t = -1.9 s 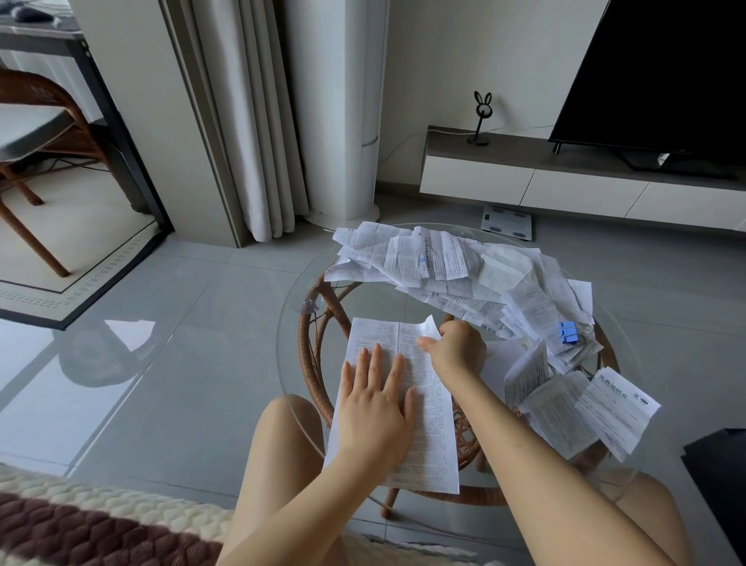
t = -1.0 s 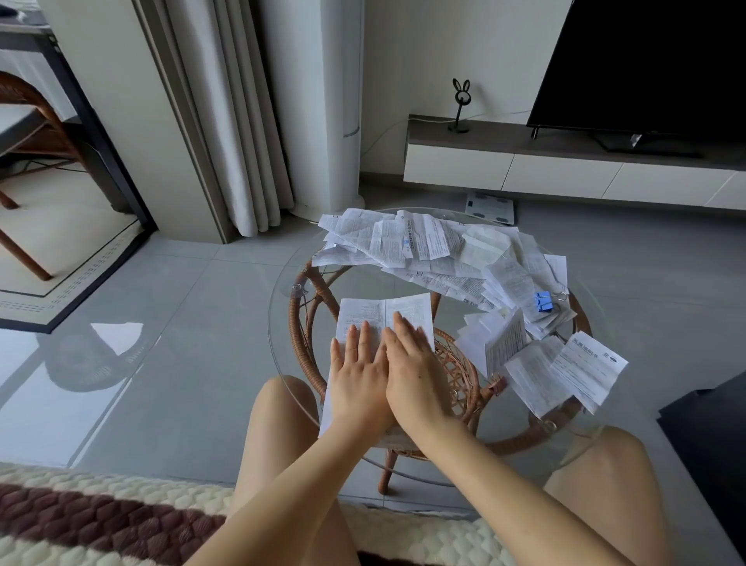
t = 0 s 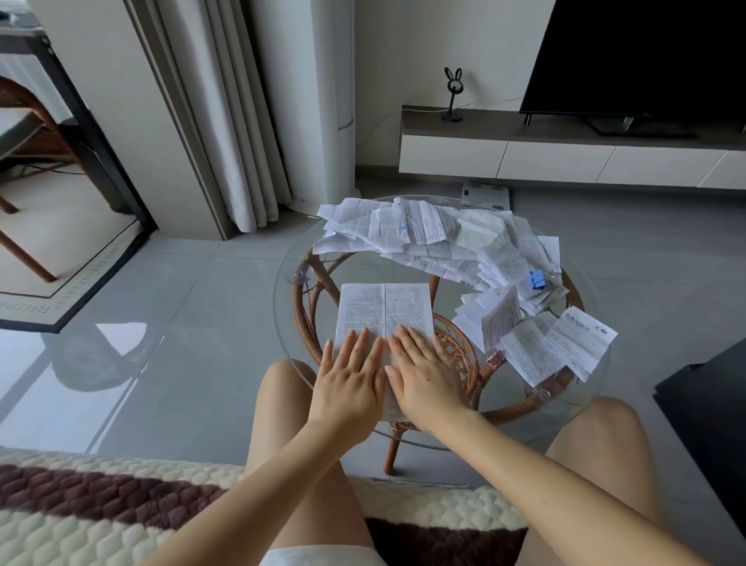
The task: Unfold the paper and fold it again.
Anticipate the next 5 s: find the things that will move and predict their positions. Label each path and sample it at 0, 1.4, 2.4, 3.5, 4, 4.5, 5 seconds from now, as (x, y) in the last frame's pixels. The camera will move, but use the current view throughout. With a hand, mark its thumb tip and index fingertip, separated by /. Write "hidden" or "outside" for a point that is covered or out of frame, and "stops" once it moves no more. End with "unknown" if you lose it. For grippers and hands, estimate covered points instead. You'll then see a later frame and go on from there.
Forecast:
large white printed leaflet: (385, 344) (386, 352) (402, 376) (386, 390) (389, 380) (383, 375) (384, 361)
left hand: (384, 369)/(380, 327) (364, 412)/(358, 386) (347, 391)/(370, 377) (367, 363)/(384, 361) (357, 399)/(366, 370) (355, 390)/(338, 390) (332, 347)/(326, 338)
right hand: (387, 355)/(391, 332) (432, 407)/(424, 369) (440, 411)/(473, 422) (431, 380)/(419, 384) (404, 346)/(400, 345) (414, 350)/(428, 361) (419, 340)/(425, 337)

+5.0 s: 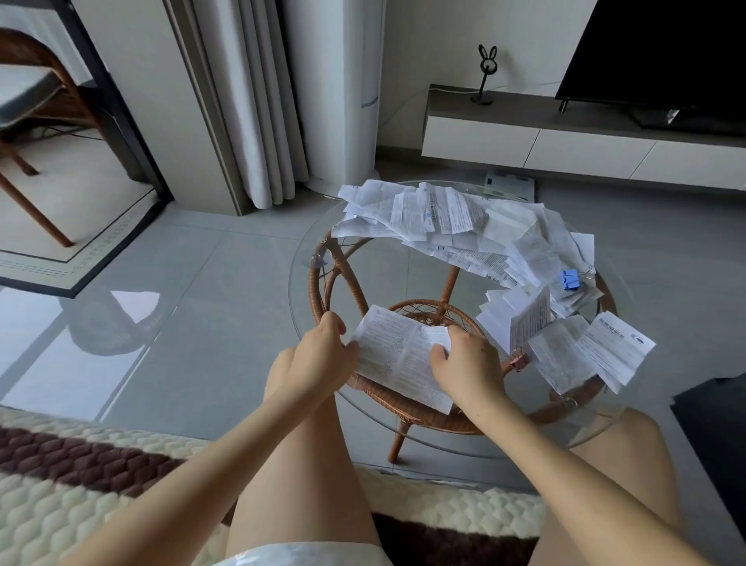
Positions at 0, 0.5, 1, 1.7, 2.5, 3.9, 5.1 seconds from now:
large white printed leaflet: (402, 356) (406, 359) (406, 358) (415, 356) (412, 359) (425, 390) (422, 388)
left hand: (349, 337)/(342, 327) (394, 354)/(405, 318) (411, 360)/(398, 346) (422, 373)/(411, 325) (363, 359)/(385, 338) (389, 399)/(379, 405) (379, 380)/(376, 386)
right hand: (441, 336)/(447, 333) (441, 335)/(447, 333) (441, 334)/(444, 340) (433, 400)/(424, 381) (453, 438)/(437, 412) (452, 408)/(478, 433) (449, 381)/(477, 406)

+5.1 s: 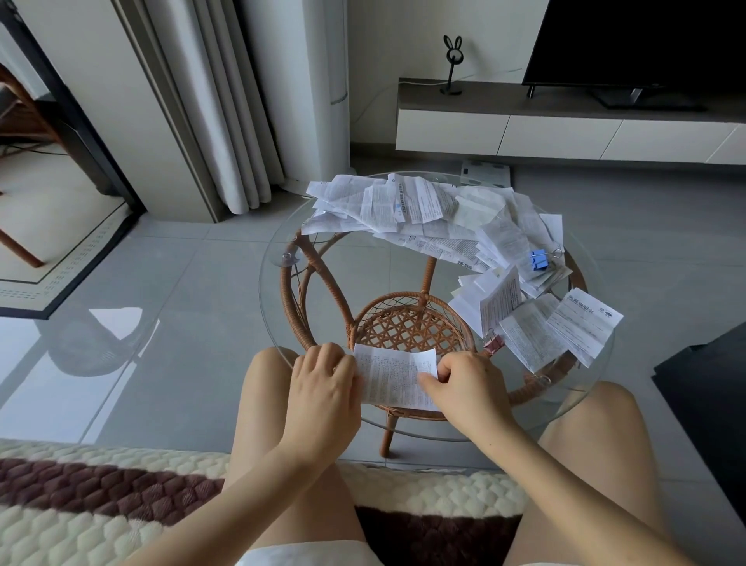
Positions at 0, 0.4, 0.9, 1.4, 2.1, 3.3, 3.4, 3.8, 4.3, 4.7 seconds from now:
large white printed leaflet: (395, 377) (402, 378) (394, 378) (399, 383) (464, 346) (517, 249) stops
blue binder clip: (540, 259) (540, 259) (540, 259) (540, 259) (540, 259) (570, 265) (588, 249) (525, 258) stops
left hand: (351, 373)/(349, 379) (346, 409)/(373, 366) (346, 400)/(379, 360) (349, 388)/(385, 367) (420, 339)/(412, 348) (484, 233)/(478, 237) (484, 232)/(478, 236) (490, 229)/(482, 234) (422, 226)/(426, 193) (410, 210)/(420, 209)
right hand: (423, 368)/(449, 390) (425, 369)/(448, 390) (392, 388)/(389, 365) (426, 409)/(422, 376) (499, 345)/(531, 379) (589, 265)/(599, 267) (615, 246)/(608, 255) (525, 249)/(559, 252) (539, 212)/(542, 229) (536, 214)/(539, 233)

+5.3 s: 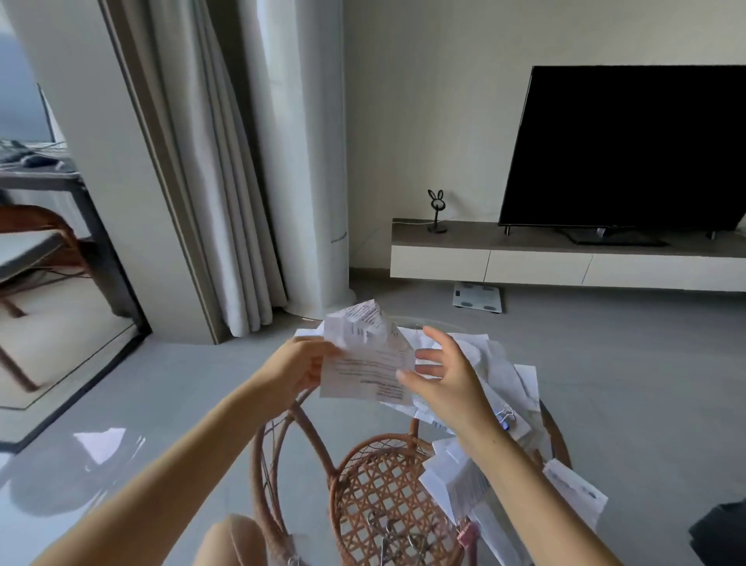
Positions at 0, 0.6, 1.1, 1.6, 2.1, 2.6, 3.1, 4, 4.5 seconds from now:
white leaflet with blue logo: (365, 356) (374, 475) (351, 478) (347, 521) (344, 536) (338, 533) (348, 524) stops
left hand: (343, 355)/(349, 350) (345, 426)/(347, 420) (335, 422)/(341, 429) (300, 518)/(319, 511) (309, 528)/(291, 556) (306, 520)/(287, 535) (354, 542)/(367, 517) (352, 541)/(362, 508) (349, 540)/(356, 505)
right hand: (394, 370)/(416, 328) (402, 435)/(400, 445) (395, 444)/(389, 449) (401, 559)/(367, 514) (377, 531)/outside (372, 561)/(385, 558) (375, 501)/(389, 508) (380, 497)/(395, 506) (357, 542)/(383, 489)

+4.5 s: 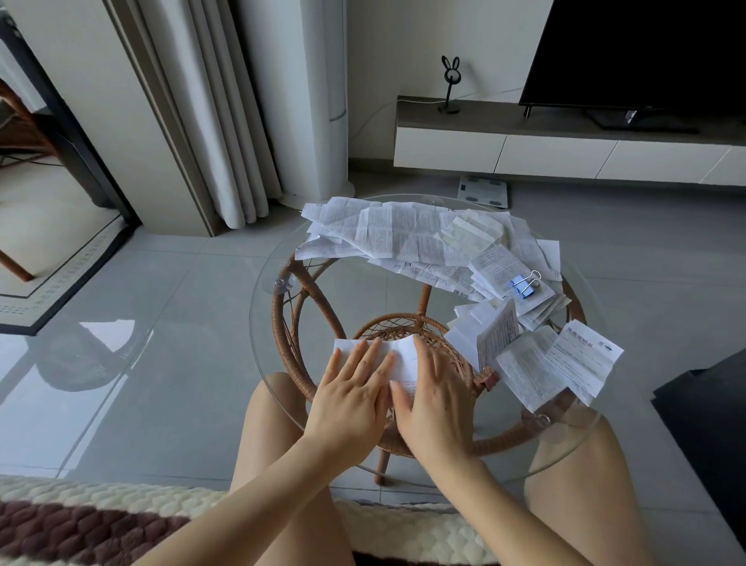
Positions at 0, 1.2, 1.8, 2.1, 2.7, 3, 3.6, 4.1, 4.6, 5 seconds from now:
white leaflet with blue logo: (379, 369) (396, 397) (403, 410) (407, 403) (401, 405) (406, 406) (397, 409) (406, 434) (446, 462) (542, 403)
left hand: (383, 385)/(386, 359) (362, 432)/(393, 407) (386, 438)/(379, 436) (376, 410)/(367, 424) (367, 404)/(356, 411) (378, 410)/(387, 404) (369, 417)/(390, 412) (374, 448)/(391, 445) (433, 468)/(423, 443) (501, 388)/(511, 390)
right hand: (390, 387)/(414, 344) (403, 490)/(419, 440) (425, 437)/(444, 460) (419, 397)/(437, 414) (410, 390)/(437, 409) (407, 389)/(433, 403) (423, 415)/(407, 375) (409, 502)/(438, 433) (511, 465)/(494, 449) (651, 396)/(622, 380)

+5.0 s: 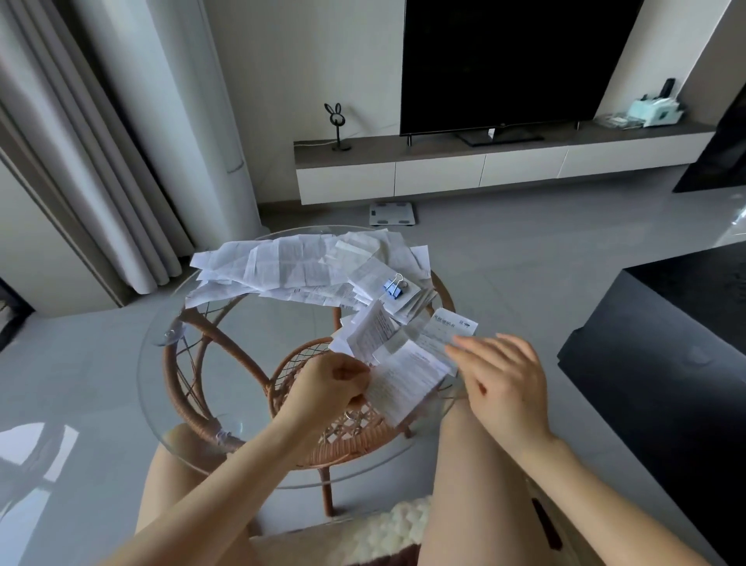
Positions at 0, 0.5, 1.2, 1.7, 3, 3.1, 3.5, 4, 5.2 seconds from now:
white leaflet with blue logo: (402, 380) (366, 325) (346, 328) stops
small cream leaflet: (351, 256) (351, 256) (351, 256) (351, 256) (279, 259) (280, 265) (274, 314) (271, 362) (271, 398)
left hand: (364, 377)/(370, 376) (329, 322)/(336, 322) (328, 328)/(334, 329) (300, 293)/(302, 276) (268, 269)/(271, 268) (262, 293)/(268, 282) (240, 342)/(246, 328) (235, 392)/(237, 371) (235, 394)/(221, 405)
right hand: (470, 351)/(451, 344) (368, 369)/(384, 358) (351, 323)/(357, 317) (330, 312)/(342, 294) (288, 232)/(287, 245) (288, 239)/(280, 245) (291, 293)/(300, 288) (288, 399)/(263, 373) (297, 386)/(303, 381)

